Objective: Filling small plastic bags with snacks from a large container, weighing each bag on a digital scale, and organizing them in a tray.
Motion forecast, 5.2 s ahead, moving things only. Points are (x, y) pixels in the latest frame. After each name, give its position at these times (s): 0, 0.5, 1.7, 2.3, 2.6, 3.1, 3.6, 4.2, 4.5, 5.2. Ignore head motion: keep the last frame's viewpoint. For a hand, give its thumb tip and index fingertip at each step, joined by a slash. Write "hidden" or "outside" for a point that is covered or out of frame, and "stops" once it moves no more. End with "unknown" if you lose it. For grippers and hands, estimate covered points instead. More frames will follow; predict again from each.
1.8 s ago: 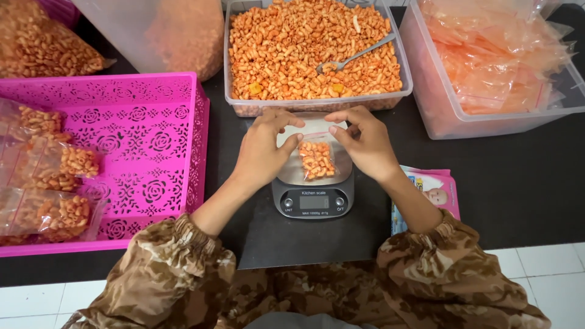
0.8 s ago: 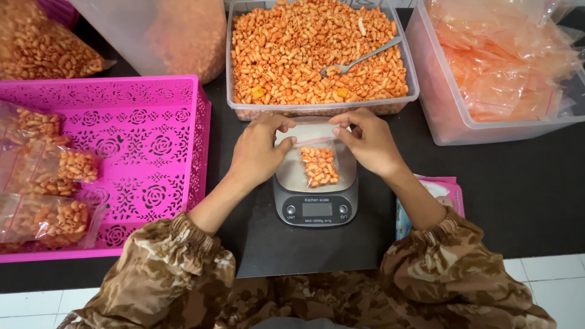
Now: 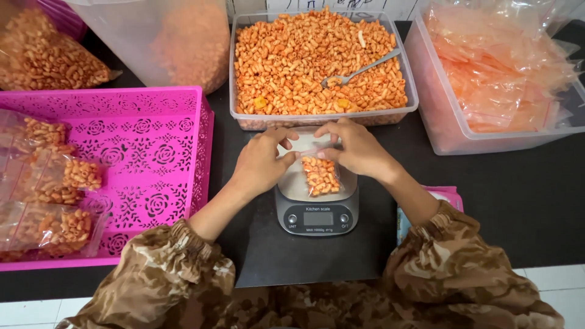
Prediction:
small clear zip bag of snacks: (321, 174) (323, 174) (303, 81) (305, 80) (304, 80) (303, 79) (299, 84) (299, 77) (297, 76) (312, 113)
metal spoon: (360, 71) (360, 71) (357, 61) (376, 33) (375, 35) (378, 34) (360, 52) (365, 60) (357, 61) (352, 71)
left hand: (293, 156)/(296, 140) (317, 189)/(324, 144) (296, 85)/(303, 76) (298, 77)/(303, 76) (298, 77)/(302, 78) (298, 75)/(301, 78) (300, 80)/(297, 68) (291, 75)/(296, 73) (294, 76)/(294, 70) (317, 140)/(303, 97)
right hand: (320, 155)/(318, 140) (336, 162)/(340, 156) (377, 58)/(377, 45) outside outside (424, 1)/outside (397, 18)/(389, 15) (396, 36)/(409, 24) (374, 51)/(393, 29) (312, 145)/(319, 97)

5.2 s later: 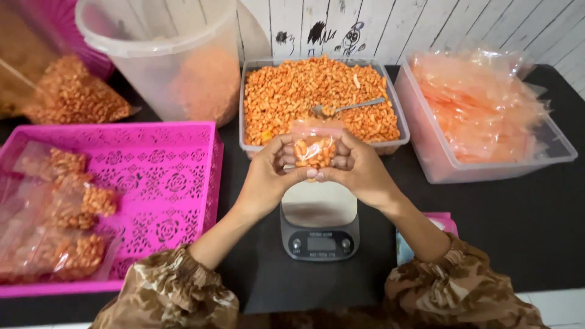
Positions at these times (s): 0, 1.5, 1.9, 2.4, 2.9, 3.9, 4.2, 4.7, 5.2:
small clear zip bag of snacks: (314, 148) (327, 207) (328, 208) (328, 208) (328, 208) (328, 208) (327, 207) (324, 216) (200, 225)
left hand: (319, 172)/(306, 134) (306, 189)/(305, 176) (301, 191)/(302, 177) (309, 191)/(311, 180) (306, 190)/(308, 179) (308, 184)/(303, 174) (309, 182)/(306, 181) (317, 193)/(321, 182) (199, 189)/(198, 182)
right hand: (315, 176)/(320, 134) (338, 182)/(336, 171) (344, 177)/(340, 167) (343, 178)/(338, 170) (343, 177)/(339, 170) (340, 180)/(336, 169) (338, 180)/(336, 168) (321, 190)/(322, 182) (224, 172)/(220, 162)

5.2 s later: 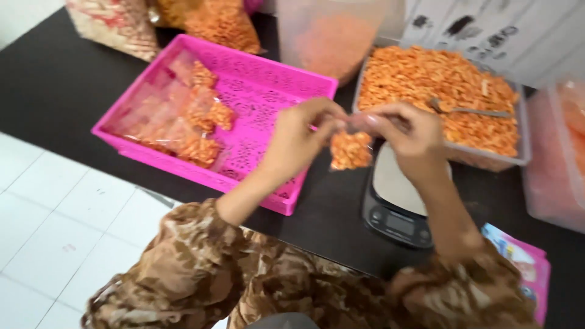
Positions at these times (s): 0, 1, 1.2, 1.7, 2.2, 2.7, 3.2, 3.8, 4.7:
small clear zip bag of snacks: (351, 146) hidden hidden hidden hidden (219, 155) stops
small clear zip bag of snacks: hidden hidden hidden outside outside (466, 101) (455, 105) (442, 99) (445, 105)
left hand: (344, 121)/(347, 114) (313, 88)/(316, 61) (428, 96)/(441, 73) outside (575, 151)/outside (447, 106)/(458, 93) (451, 116)/(453, 97) (438, 96)/(443, 93) (450, 110)/(452, 87)
right hand: (363, 116)/(363, 107) (322, 107)/(318, 84) (424, 113)/(425, 94) outside outside (474, 103)/(478, 96) (465, 109)/(464, 100) (455, 104)/(464, 92) (459, 105)/(464, 101)

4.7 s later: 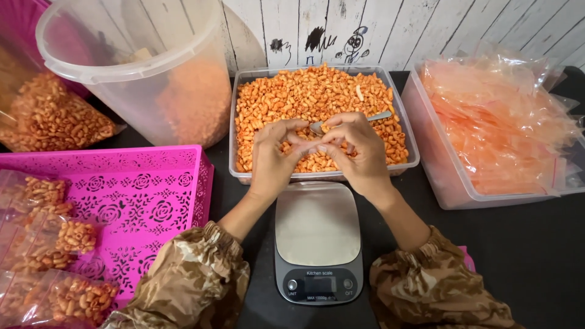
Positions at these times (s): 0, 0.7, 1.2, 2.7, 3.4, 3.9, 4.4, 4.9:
metal spoon: (367, 119) (367, 119) (367, 119) (347, 123) (381, 88) (367, 103) (349, 102) (317, 106)
small clear zip bag of snacks: (309, 145) (310, 145) (309, 158) (282, 140) (287, 125) (296, 127) (296, 130) (300, 133)
left hand: (318, 146)/(308, 123) (319, 146)/(309, 123) (318, 169)/(329, 139) (304, 151)/(296, 129) (310, 130)/(299, 111) (310, 139)/(306, 111) (313, 142)/(302, 110) (316, 148)/(308, 116)
right hand: (320, 143)/(322, 138) (323, 143)/(323, 140) (311, 156)/(306, 160) (371, 119)/(371, 117) (401, 69)/(393, 65) (398, 88)/(395, 81) (382, 82)/(378, 74) (316, 109)/(317, 81)

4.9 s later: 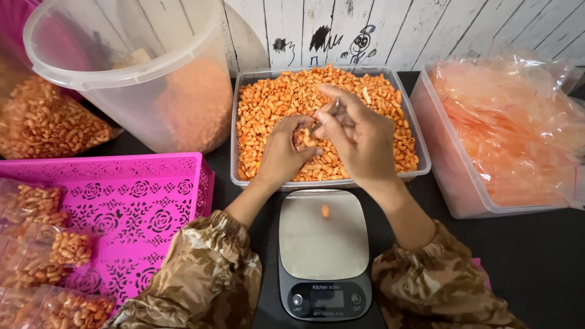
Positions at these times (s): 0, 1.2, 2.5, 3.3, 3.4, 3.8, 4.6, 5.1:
metal spoon: (325, 115) (388, 232) (392, 167) (370, 132) (370, 130) (375, 115) (384, 114) (369, 130)
small clear zip bag of snacks: (304, 139) (311, 222) (308, 184) (290, 142) (295, 138) (298, 144) (287, 147) (292, 150)
single orange snack piece: (325, 211) (325, 211) (334, 185) hidden hidden hidden hidden hidden
left hand: (321, 154)/(313, 121) (324, 235)/(328, 215) (327, 195)/(322, 160) (316, 145)/(304, 117) (315, 148)/(307, 114) (316, 154)/(308, 131) (300, 132)/(299, 115) (314, 147)/(306, 125)
right hand: (323, 117)/(325, 88) (420, 192)/(416, 177) (440, 131)/(442, 123) (394, 110)/(389, 101) (403, 109)/(401, 99) (417, 89)/(413, 81) (425, 81)/(420, 72) (405, 108)/(406, 97)

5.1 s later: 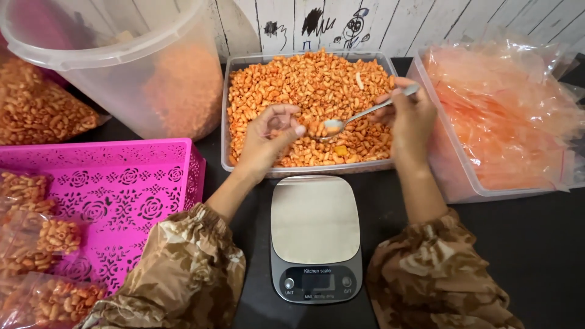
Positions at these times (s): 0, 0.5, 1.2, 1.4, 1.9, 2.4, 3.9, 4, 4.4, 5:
metal spoon: (361, 114) (356, 97) (384, 104) (375, 113) (366, 120) (387, 121) stops
small clear zip bag of snacks: (284, 134) (296, 135) (293, 134) (287, 134) (288, 140) (298, 144) (317, 126) (318, 126) (318, 127) (306, 135)
left hand: (306, 131)/(298, 109) (321, 142)/(306, 115) (317, 135)/(309, 109) (291, 112)/(297, 96) (294, 118)/(297, 119) (304, 117)/(300, 112) (326, 142)/(314, 115) (326, 138)/(315, 112) (312, 127)/(310, 116) (299, 114)/(302, 107)
right hand: (398, 92)/(399, 80) (401, 60)/(400, 48) (426, 81)/(433, 66) (406, 97)/(411, 85) (392, 114)/(401, 110) (305, 123)/(306, 113) (314, 127)/(320, 101) (315, 126)/(323, 99) (321, 115)/(326, 101) (306, 147)/(307, 106)

